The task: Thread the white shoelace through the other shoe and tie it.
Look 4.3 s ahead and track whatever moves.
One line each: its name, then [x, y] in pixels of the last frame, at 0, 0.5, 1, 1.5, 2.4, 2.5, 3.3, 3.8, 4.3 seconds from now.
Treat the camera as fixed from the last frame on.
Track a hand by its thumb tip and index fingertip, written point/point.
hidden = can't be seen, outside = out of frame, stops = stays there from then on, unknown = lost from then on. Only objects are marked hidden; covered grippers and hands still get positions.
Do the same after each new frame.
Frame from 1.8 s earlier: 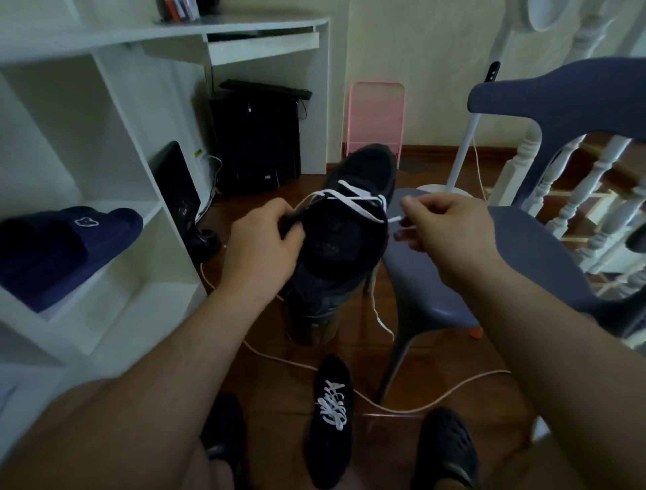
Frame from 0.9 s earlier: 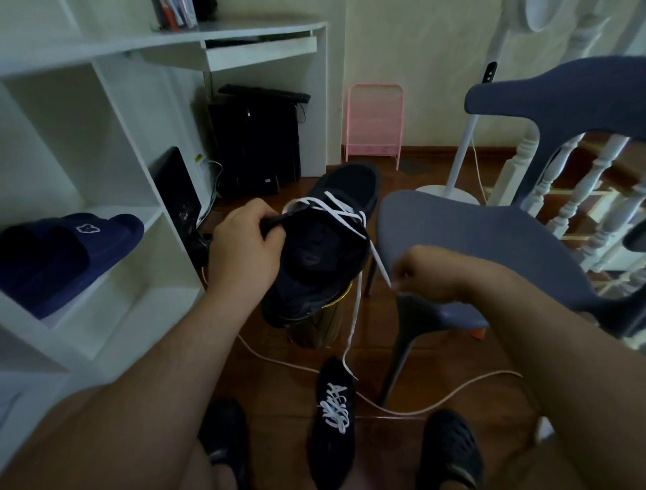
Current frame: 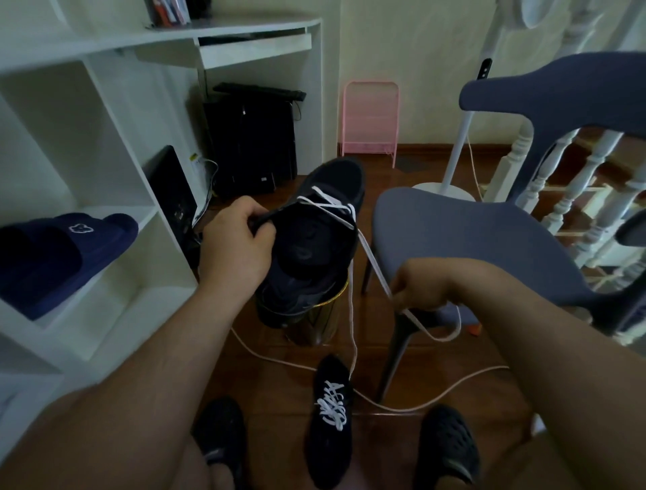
black sneaker: [311, 240] [322, 266] [334, 267] [343, 268] [341, 275] [340, 275] [345, 271] [348, 270] [345, 259]
white shoelace: [343, 214] [338, 219] [348, 209] [355, 222] [354, 224] [354, 224] [350, 206] [346, 202] [349, 208]
left hand: [267, 220]/[271, 218] [303, 226]/[302, 228] [305, 232]/[304, 209] [298, 244]/[327, 237] [301, 249]/[330, 239] [302, 247]/[330, 238] [320, 241]/[343, 227] [318, 239]/[340, 224] [314, 237]/[331, 222]
right hand: [391, 299]/[395, 306] [323, 272]/[344, 257] [346, 239]/[354, 241] [383, 191]/[393, 197] [361, 256]/[355, 252] [363, 260]/[355, 255] [336, 236]/[336, 235] [349, 232]/[348, 216] [361, 223]/[355, 218]

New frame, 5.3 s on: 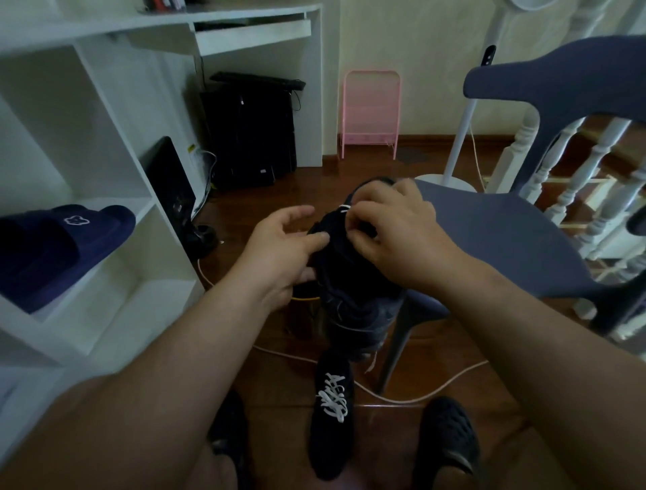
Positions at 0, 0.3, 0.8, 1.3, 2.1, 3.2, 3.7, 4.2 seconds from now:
black sneaker: [355, 271] [357, 269] [368, 270] [369, 278] [376, 302] [349, 210] [353, 203] [356, 212]
white shoelace: [345, 208] [344, 207] [356, 216] [359, 206] [349, 239] [345, 180] [348, 172] [344, 187]
left hand: [327, 238]/[317, 209] [316, 240]/[324, 226] [322, 257]/[340, 237] [332, 248]/[341, 228] [347, 267]/[346, 237] [282, 240]/[294, 247] [313, 217]/[330, 238] [275, 251]/[265, 267]
right hand: [347, 230]/[349, 231] [353, 222]/[354, 227] [359, 233]/[362, 232] [348, 225]/[344, 227] [348, 236]/[352, 229] [397, 188]/[402, 196] [402, 181]/[405, 189] [401, 184]/[403, 191]

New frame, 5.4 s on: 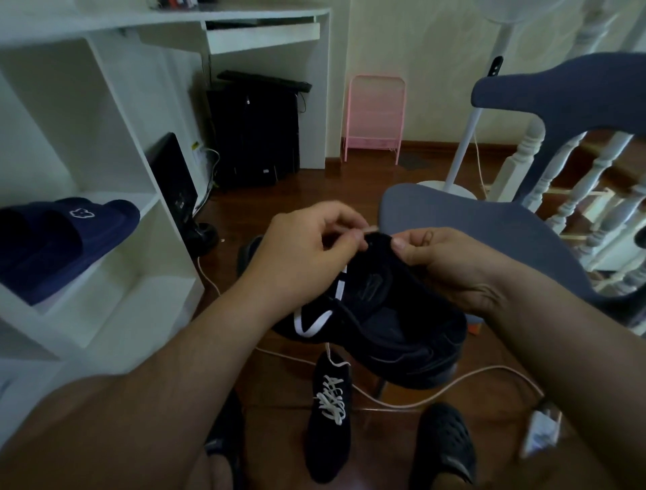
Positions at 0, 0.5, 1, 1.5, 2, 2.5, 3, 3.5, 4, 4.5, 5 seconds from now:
black sneaker: [363, 303] [362, 306] [371, 309] [381, 241] [335, 216] [339, 215] [332, 170] [311, 236] [309, 306] [313, 296] [333, 317]
white shoelace: [328, 308] [350, 252] [371, 263] [365, 199] [342, 195] [348, 204] [333, 169] [335, 216] [352, 290] [343, 267] [357, 280]
left hand: [358, 230]/[369, 218] [361, 246]/[361, 246] [371, 259]/[362, 241] [353, 241]/[331, 255] [294, 220]/[299, 236] [288, 218]/[296, 221] [259, 196]/[266, 184] [266, 205]/[270, 210] [309, 260]/[332, 192] [296, 256]/[336, 238] [311, 283]/[342, 210]
right hand: [388, 248]/[379, 256] [377, 250]/[373, 255] [373, 257]/[363, 241] [422, 209]/[416, 202] [469, 188]/[473, 176] [389, 248]/[386, 230] [387, 272]/[378, 269] [462, 214]/[466, 195] [341, 251]/[326, 239] [382, 289]/[373, 284] [367, 258]/[356, 250]

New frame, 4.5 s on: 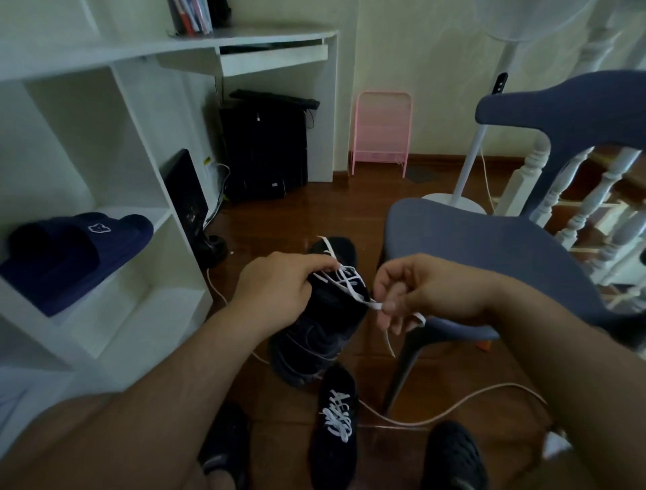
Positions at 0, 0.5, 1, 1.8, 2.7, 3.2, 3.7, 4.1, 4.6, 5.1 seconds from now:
black sneaker: [319, 311] [338, 332] [330, 326] [336, 316] [324, 267] [339, 255] [353, 248] [372, 249] [367, 254] [366, 262]
white shoelace: [348, 283] [361, 296] [359, 304] [369, 287] [342, 253] [350, 247] [348, 253] [363, 259] [355, 263] [357, 257]
left hand: [303, 271]/[341, 253] [317, 298]/[347, 227] [316, 280]/[356, 267] [317, 274]/[358, 221] [279, 240]/[300, 227] [284, 244]/[307, 222] [295, 245]/[316, 219] [338, 272]/[355, 240] [327, 272]/[342, 211] [333, 277]/[352, 222]
right hand: [387, 305]/[377, 300] [372, 274]/[360, 266] [435, 324]/[432, 337] [394, 216]/[386, 211] [393, 236]/[371, 223] [375, 239]/[375, 233] [369, 224]/[364, 224] [375, 213]/[368, 213] [363, 226]/[351, 225] [368, 221]/[379, 214]

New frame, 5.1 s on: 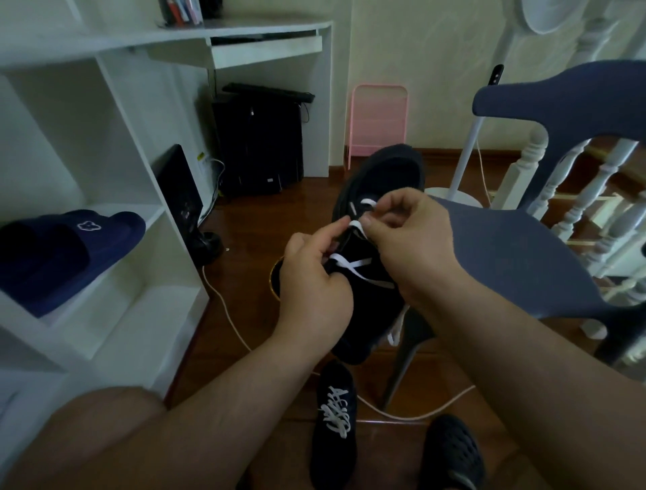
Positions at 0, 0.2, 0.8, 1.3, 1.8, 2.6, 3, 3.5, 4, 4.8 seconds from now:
black sneaker: [363, 258] [366, 255] [354, 262] [357, 248] [376, 254] [365, 257] [376, 264] [370, 260] [383, 259] [386, 260]
white shoelace: [353, 253] [355, 253] [354, 238] [362, 225] [376, 231] [358, 230] [367, 238] [364, 231] [371, 228] [376, 229]
left hand: [329, 273]/[348, 217] [338, 274]/[353, 208] [322, 267]/[316, 209] [334, 274]/[324, 203] [341, 248]/[340, 232] [332, 244]/[328, 246] [303, 277]/[295, 284] [336, 240]/[329, 250] [329, 241]/[323, 248] [315, 231]/[313, 234]
right hand: [365, 216]/[376, 208] [370, 217]/[378, 201] [385, 219]/[377, 202] [383, 248]/[395, 261] [407, 225]/[404, 227] [395, 220]/[386, 215] [411, 220]/[400, 217] [401, 218]/[393, 213] [418, 212]/[409, 210] [422, 214]/[409, 213]

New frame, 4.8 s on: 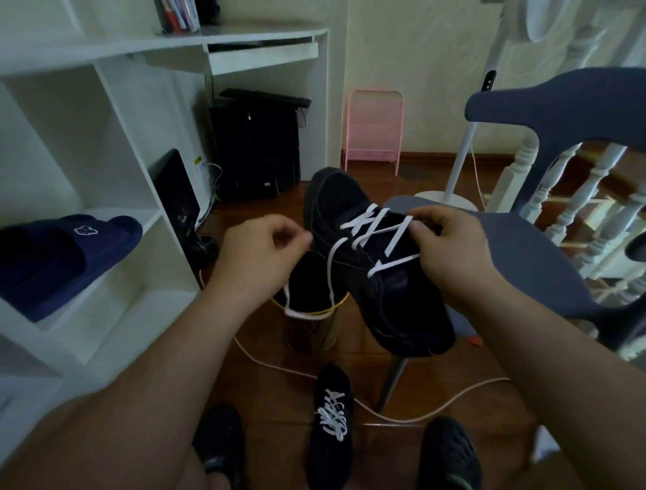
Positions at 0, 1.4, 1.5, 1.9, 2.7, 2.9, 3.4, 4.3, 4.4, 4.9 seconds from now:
black sneaker: [380, 263] [353, 288] [355, 289] [355, 303] [364, 247] [356, 248] [344, 221] [337, 220] [342, 227] [343, 235]
white shoelace: [369, 232] [355, 251] [355, 249] [349, 273] [370, 213] [356, 212] [346, 201] [339, 205] [347, 209] [349, 226]
left hand: [310, 235]/[308, 238] [350, 240]/[357, 235] [344, 238]/[350, 231] [350, 248]/[346, 241] [345, 267]/[334, 239] [324, 237]/[322, 223] [297, 223]/[301, 204] [287, 228]/[286, 213] [293, 231]/[293, 217] [291, 235]/[283, 224]
right hand: [415, 218]/[402, 217] [374, 249]/[355, 236] [373, 246]/[354, 235] [364, 259]/[349, 232] [406, 233]/[397, 213] [388, 229]/[384, 211] [421, 218]/[409, 212] [405, 270]/[401, 266] [391, 245]/[384, 239] [401, 283]/[405, 294]

